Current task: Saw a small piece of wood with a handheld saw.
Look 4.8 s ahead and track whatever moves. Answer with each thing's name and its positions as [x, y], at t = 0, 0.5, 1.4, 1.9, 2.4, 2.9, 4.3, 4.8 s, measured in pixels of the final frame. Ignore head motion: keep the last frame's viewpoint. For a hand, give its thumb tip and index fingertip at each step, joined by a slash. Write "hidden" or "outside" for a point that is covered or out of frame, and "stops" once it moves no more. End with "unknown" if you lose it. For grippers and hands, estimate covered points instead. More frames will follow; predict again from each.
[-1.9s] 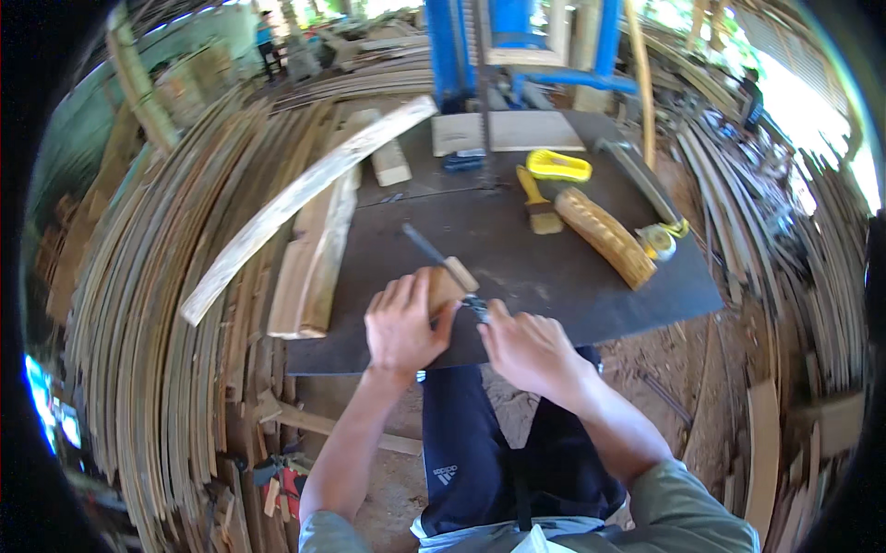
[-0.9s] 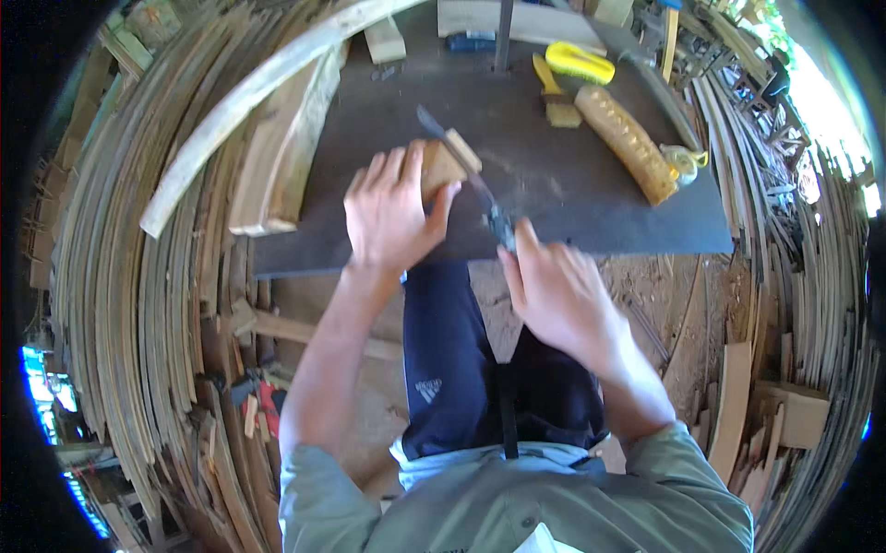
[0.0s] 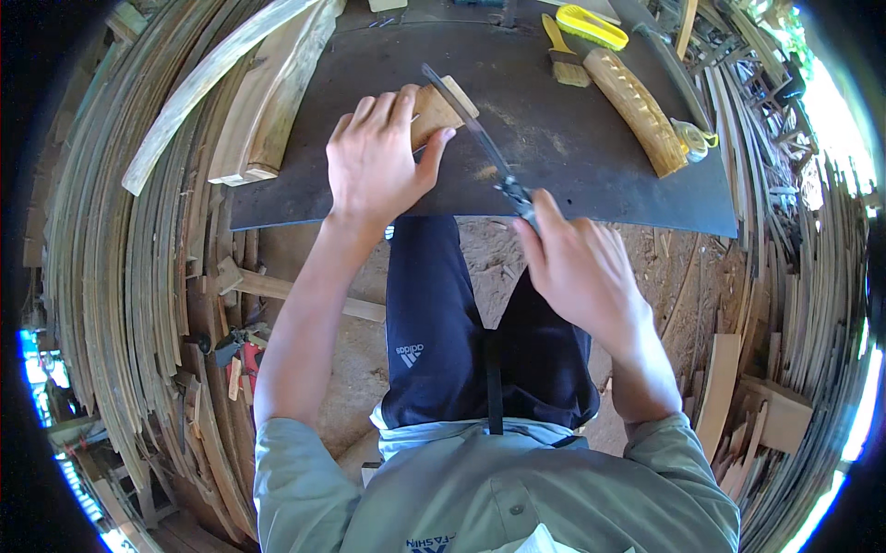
folding hand saw: [509, 182] [545, 185] [535, 255] [541, 276] [514, 204] [531, 200] [506, 168] [502, 172]
small wooden block: [429, 115] [442, 129] [427, 139] [438, 137] [442, 141] [455, 140] [447, 128] [448, 129]
left hand: [443, 130]/[414, 91] [449, 152]/[433, 101] [434, 152]/[415, 118] [440, 150]/[422, 116] [452, 145]/[428, 126] [467, 136]/[446, 118] [436, 98]/[410, 121] [436, 98]/[410, 121]
right hand: [523, 218]/[546, 216] [546, 228]/[563, 214] [535, 302]/[548, 276] [539, 318]/[555, 300] [514, 245]/[533, 243] [527, 235]/[542, 226] [500, 207]/[524, 210] [500, 211]/[524, 212]

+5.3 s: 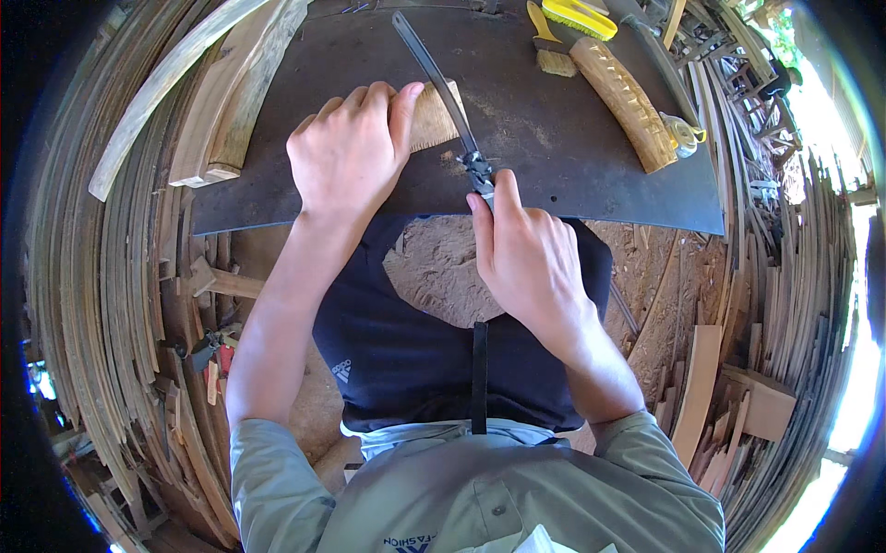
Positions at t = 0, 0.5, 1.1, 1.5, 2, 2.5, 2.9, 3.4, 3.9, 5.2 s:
folding hand saw: [473, 159] [471, 156] [470, 163] [474, 169] [477, 175] [465, 175] [478, 179] [484, 177] [483, 176] [493, 188]
left hand: [418, 88]/[382, 115] [424, 95]/[384, 118] [420, 115]/[389, 124] [425, 125]/[392, 121] [417, 127]/[393, 117] [414, 125]/[392, 116] [426, 129]/[397, 122] [426, 129]/[400, 122] [424, 124]/[399, 121] [434, 134]/[403, 129]
right hand: [472, 204]/[498, 207] [469, 196]/[493, 199] [472, 204]/[497, 206] [475, 213]/[501, 217] [472, 217]/[497, 219] [467, 220]/[493, 215] [476, 225]/[502, 207] [478, 221]/[504, 214] [475, 220]/[501, 212] [488, 228]/[514, 212]

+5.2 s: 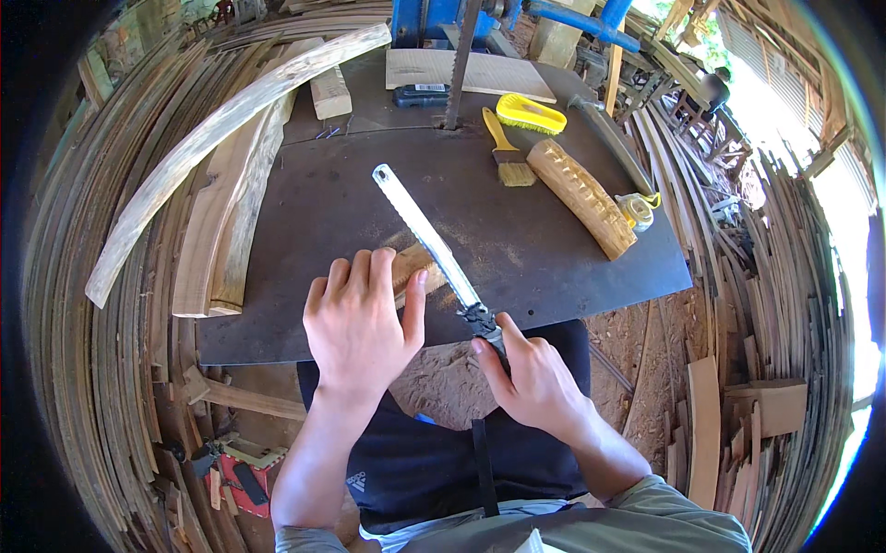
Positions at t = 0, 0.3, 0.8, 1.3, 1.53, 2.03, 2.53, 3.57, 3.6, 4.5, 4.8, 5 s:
folding hand saw: [475, 310] [471, 305] [450, 295] [448, 294] [446, 291] [441, 277] stops
small wooden block: [408, 274] [409, 271] [405, 262] stops
left hand: [417, 271]/[389, 268] [410, 268]/[385, 263] [401, 253]/[375, 253] [401, 251]/[375, 255] [400, 248]/[375, 252] [402, 246]/[375, 255] [402, 241]/[373, 255] stops
right hand: [476, 348]/[496, 327] [470, 343]/[491, 323] [453, 335]/[475, 333] [448, 338]/[468, 326] [448, 334]/[469, 321] [444, 314]/[467, 310] stops

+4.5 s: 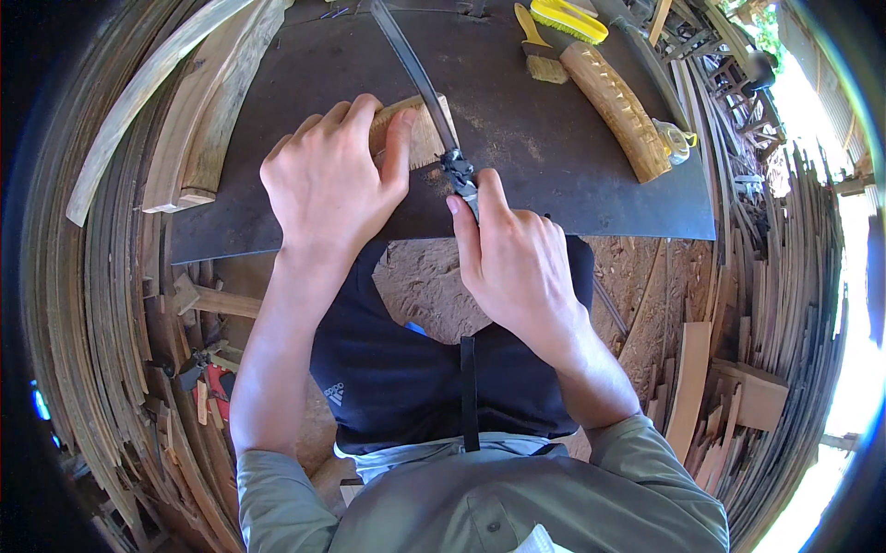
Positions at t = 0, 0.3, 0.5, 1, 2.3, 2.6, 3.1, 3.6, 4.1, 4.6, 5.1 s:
folding hand saw: [453, 156] [451, 156] [452, 155] [462, 172] [485, 219] [525, 202] [463, 194] [456, 191] [460, 135] [458, 135] [453, 139]
small wooden block: [404, 135] [405, 136] [406, 136] [410, 142] [417, 151] [425, 145] [422, 147] [413, 148] [398, 127] [397, 125] [407, 122]
left hand: [402, 115]/[371, 126] [404, 116]/[371, 129] [405, 113]/[373, 128] [416, 128]/[379, 138] [421, 156]/[384, 150] [429, 153]/[390, 151] [419, 160]/[390, 153] [415, 148]/[379, 148] [423, 135]/[389, 96] [411, 136]/[377, 102] [415, 138]/[385, 100]
right hand: [452, 203]/[481, 205] [451, 201]/[479, 204] [454, 205]/[481, 201] [462, 215]/[489, 217] [470, 257]/[487, 246] [511, 244]/[514, 239] [461, 235]/[477, 234] [456, 231]/[480, 228] [463, 173]/[487, 176] [464, 175]/[493, 167] [459, 177]/[493, 175]

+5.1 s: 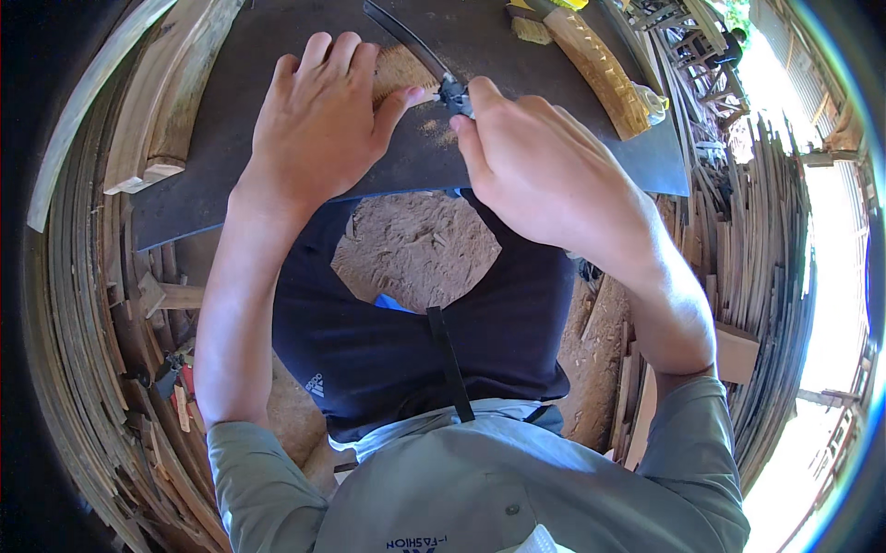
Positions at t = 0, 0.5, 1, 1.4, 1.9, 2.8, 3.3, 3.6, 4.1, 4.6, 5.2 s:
left hand: [404, 92]/[371, 54] [410, 87]/[365, 67] [410, 87]/[366, 63] [410, 92]/[370, 54] [406, 89]/[371, 50] [404, 90]/[369, 53] [406, 90]/[364, 59] [410, 87]/[365, 54] [409, 88]/[366, 62] [412, 90]/[367, 74] [409, 88]/[366, 66]

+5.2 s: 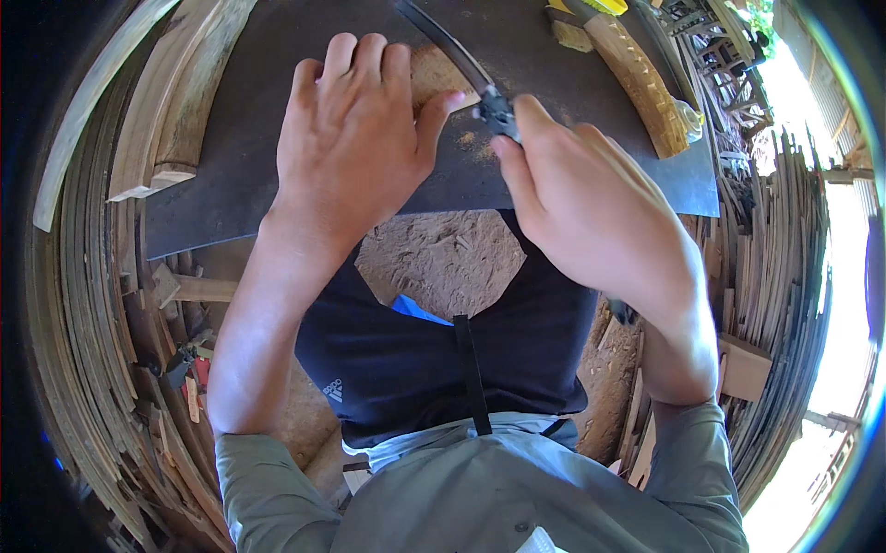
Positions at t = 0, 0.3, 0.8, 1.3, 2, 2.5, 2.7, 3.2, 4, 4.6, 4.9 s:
folding hand saw: [494, 105] [483, 88] [510, 113] [477, 83] [538, 109] [579, 156] [540, 172] [509, 167] [503, 163] [503, 160] [492, 140]
left hand: [444, 94]/[397, 67] [445, 92]/[395, 70] [447, 94]/[401, 58] [452, 96]/[402, 58] [438, 98]/[391, 61] [429, 98]/[388, 49] [438, 122]/[423, 56] [444, 121]/[427, 50] [447, 115]/[423, 50] stops
right hand: [496, 135]/[528, 140] [490, 132]/[518, 127] [504, 146]/[539, 150] [482, 129]/[511, 120] [559, 152]/[577, 150] [581, 191]/[592, 187] [543, 215]/[559, 203] [511, 206]/[533, 205] [503, 201]/[527, 193] [504, 202]/[526, 189] [495, 186]/[518, 175]

